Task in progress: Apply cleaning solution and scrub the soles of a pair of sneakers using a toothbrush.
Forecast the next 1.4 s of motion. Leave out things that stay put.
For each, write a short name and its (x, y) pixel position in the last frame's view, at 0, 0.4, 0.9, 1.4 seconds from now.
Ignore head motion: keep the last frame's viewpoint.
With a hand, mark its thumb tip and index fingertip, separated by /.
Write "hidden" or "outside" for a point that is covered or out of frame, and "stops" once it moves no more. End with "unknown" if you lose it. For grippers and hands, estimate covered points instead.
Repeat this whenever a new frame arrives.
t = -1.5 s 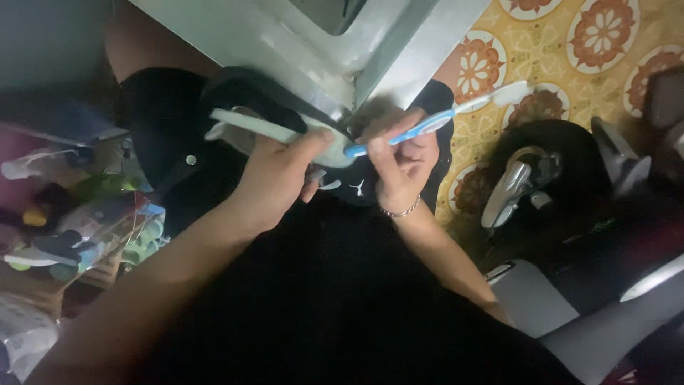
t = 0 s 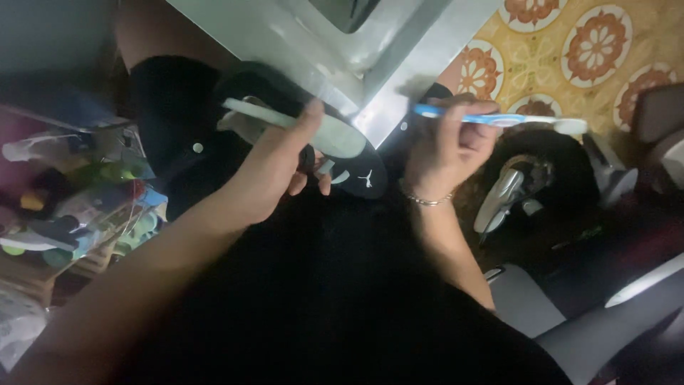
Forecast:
black sneaker with pale green brush: (301, 130) (238, 81) outside outside
blue and white toothbrush: (498, 119) (516, 71) outside hidden
left hand: (314, 110)/(333, 148) (181, 38)/(280, 107) outside outside
right hand: (450, 107)/(456, 111) (457, 85)/(471, 61) outside outside

